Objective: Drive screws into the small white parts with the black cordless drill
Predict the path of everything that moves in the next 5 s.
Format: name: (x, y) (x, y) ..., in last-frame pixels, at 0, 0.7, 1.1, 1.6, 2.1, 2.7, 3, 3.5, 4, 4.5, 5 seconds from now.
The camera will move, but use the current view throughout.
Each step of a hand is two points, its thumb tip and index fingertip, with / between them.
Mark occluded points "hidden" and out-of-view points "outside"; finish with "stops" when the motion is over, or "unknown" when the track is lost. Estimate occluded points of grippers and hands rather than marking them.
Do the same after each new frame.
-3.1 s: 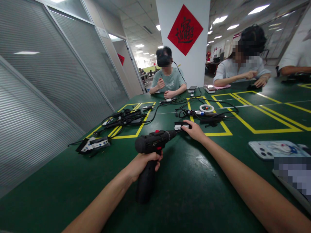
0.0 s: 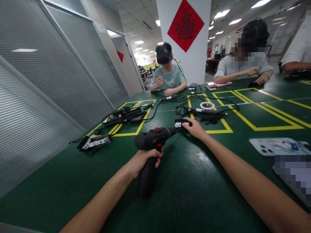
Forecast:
black cordless drill: (152, 148) (152, 148) (152, 147) (151, 148) (152, 147) (165, 164) (171, 175) (177, 178) stops
left hand: (160, 153)/(163, 151) (161, 154)/(163, 151) (161, 153)/(163, 151) (160, 153)/(164, 151) (161, 153)/(165, 150) (168, 170)/(168, 162) (170, 181)/(173, 168) (169, 190)/(180, 159) (180, 131)/(180, 122) (180, 131)/(182, 124) (179, 132)/(182, 125)

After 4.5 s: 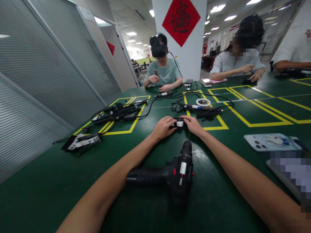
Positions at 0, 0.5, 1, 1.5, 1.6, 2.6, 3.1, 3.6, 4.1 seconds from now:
small black holder block: (177, 121) (177, 122) (177, 122) (173, 122) (172, 121) (170, 124) (167, 126) (73, 168) hidden
small white plastic part: (179, 124) (179, 125) (178, 125) hidden hidden (172, 121) (185, 114) (183, 118) (178, 120)
left hand: (176, 128)/(178, 121) (175, 129)/(177, 123) (174, 126)/(174, 117) (173, 125)/(174, 117) (172, 124)/(173, 117) (176, 127)/(172, 119) (170, 133)/(169, 123) (79, 167)/(76, 160) (104, 148)/(102, 132)
right hand: (184, 119)/(179, 117) (183, 120)/(179, 119) (182, 108)/(178, 110) (172, 110)/(169, 112) (171, 109)/(168, 113) (175, 121)/(176, 121) (190, 110)/(189, 116) (188, 114)/(186, 117) (180, 116)/(180, 119)

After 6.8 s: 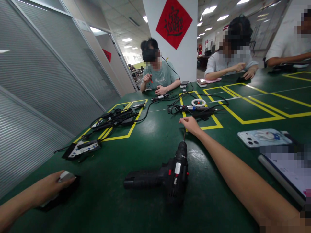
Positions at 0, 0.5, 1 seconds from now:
right hand: (181, 119)/(180, 124) (184, 120)/(180, 121) (185, 121)/(181, 115)

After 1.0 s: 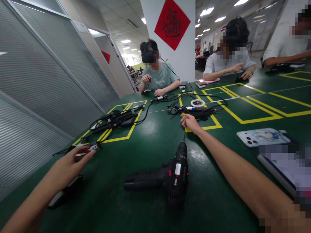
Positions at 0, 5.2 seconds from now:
small black holder block: (66, 193) (96, 170)
left hand: (101, 149)/(100, 146) (101, 164)/(98, 166)
right hand: (184, 121)/(180, 116) (183, 114)/(176, 119)

